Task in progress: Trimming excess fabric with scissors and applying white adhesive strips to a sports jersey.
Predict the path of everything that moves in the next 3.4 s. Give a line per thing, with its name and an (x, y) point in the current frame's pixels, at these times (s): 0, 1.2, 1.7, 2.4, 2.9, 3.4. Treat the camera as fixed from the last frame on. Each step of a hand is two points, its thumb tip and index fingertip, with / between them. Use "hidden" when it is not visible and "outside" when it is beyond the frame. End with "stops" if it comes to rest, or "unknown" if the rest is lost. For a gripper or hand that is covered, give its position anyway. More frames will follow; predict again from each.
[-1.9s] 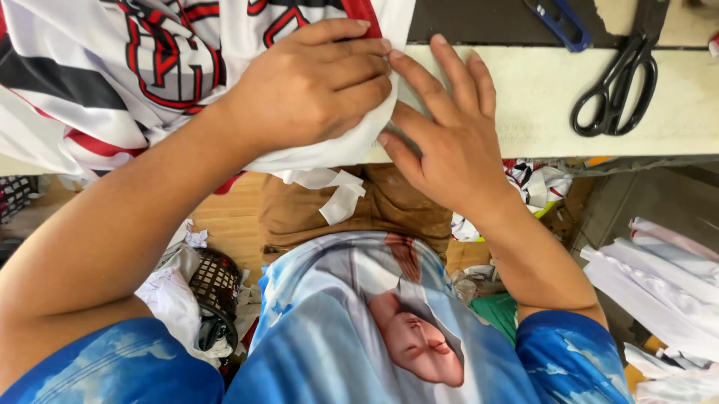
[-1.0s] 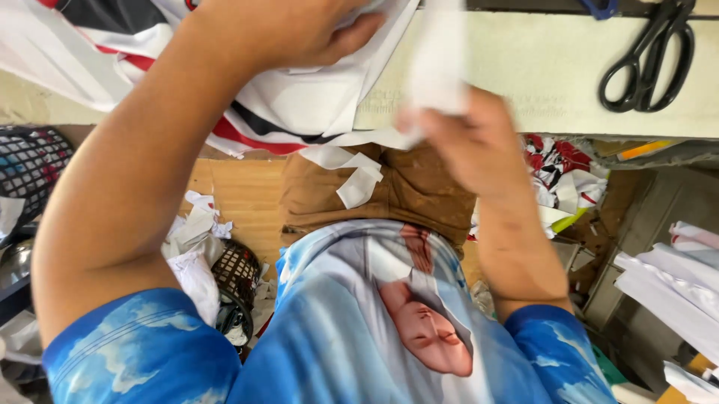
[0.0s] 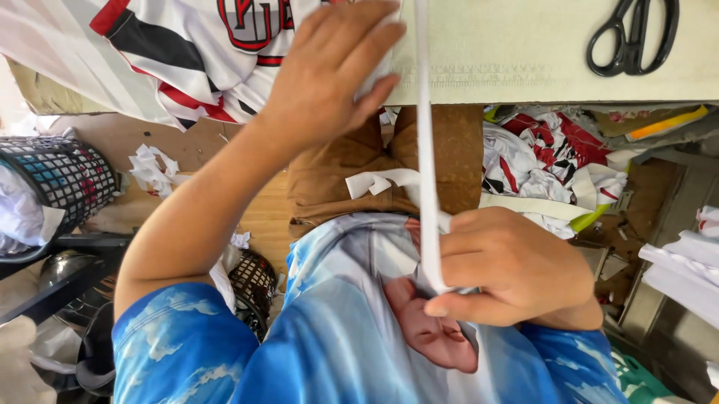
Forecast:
white, red and black sports jersey: (225, 50) (226, 25) (225, 11) (211, 18) (223, 43) (218, 33)
long white adhesive strip: (429, 191) (361, 99) (362, 76) (365, 18) (466, 107) (393, 168)
left hand: (398, 72)/(399, 33) (370, 50)/(380, 48) (374, 13)/(378, 20) unknown
right hand: (430, 309)/(461, 289) (423, 61)/(393, 62) (415, 38)/(397, 50) (345, 44)/(361, 39) (461, 178)/(443, 184) (373, 257)/(420, 246)

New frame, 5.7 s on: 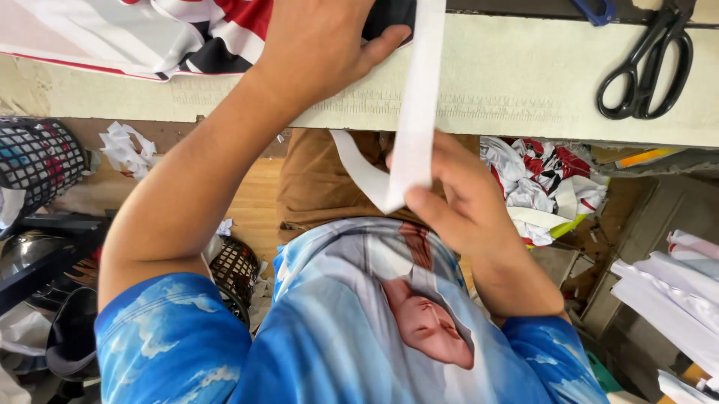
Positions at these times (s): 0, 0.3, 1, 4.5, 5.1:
long white adhesive strip: (413, 140) (431, 182) (403, 89) hidden hidden
right hand: (408, 190)/(395, 176) (412, 247)/(442, 241) (464, 91)/(421, 62) unknown

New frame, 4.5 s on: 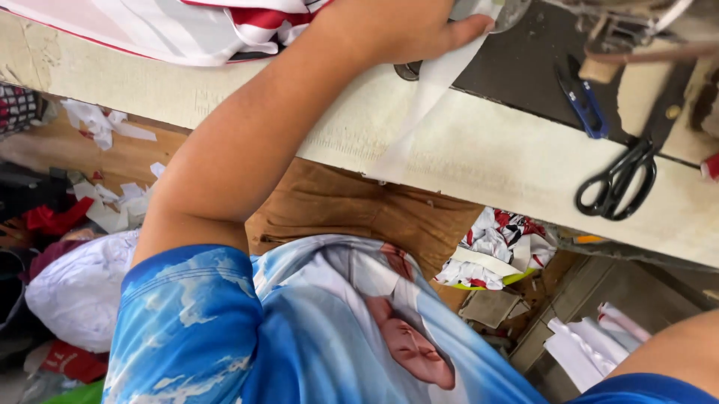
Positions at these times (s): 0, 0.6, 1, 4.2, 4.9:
white, red and black sports jersey: hidden hidden (181, 85) (190, 73) (189, 96)
long white adhesive strip: hidden hidden (341, 141) (341, 160) (372, 209)
blue thread snips: (581, 99) (581, 99) (590, 92) (479, 118) (479, 118)

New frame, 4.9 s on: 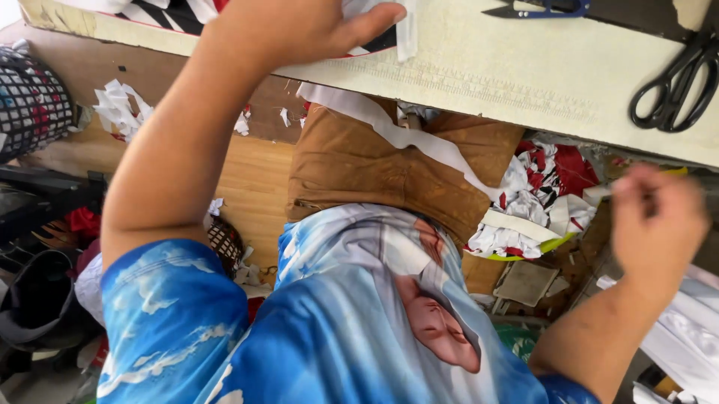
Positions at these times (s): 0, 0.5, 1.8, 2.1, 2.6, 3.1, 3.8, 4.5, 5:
white, red and black sports jersey: (236, 10) (237, 25) (248, 11) (244, 14) (242, 6) outside outside stops
long white adhesive strip: (421, 140) (481, 135) stops
large black scissors: (685, 67) (686, 83) (470, 133) (463, 117) (461, 129) (481, 125) (453, 132) (441, 132) (439, 123)
right hand: (621, 185)/(628, 174) (665, 110)/(685, 119) (457, 239)/(497, 218) (452, 218)/(492, 212) (443, 230)/(475, 214) (471, 240)/(506, 217) (422, 226)/(469, 227) (407, 222)/(446, 211) (409, 211)/(436, 201)

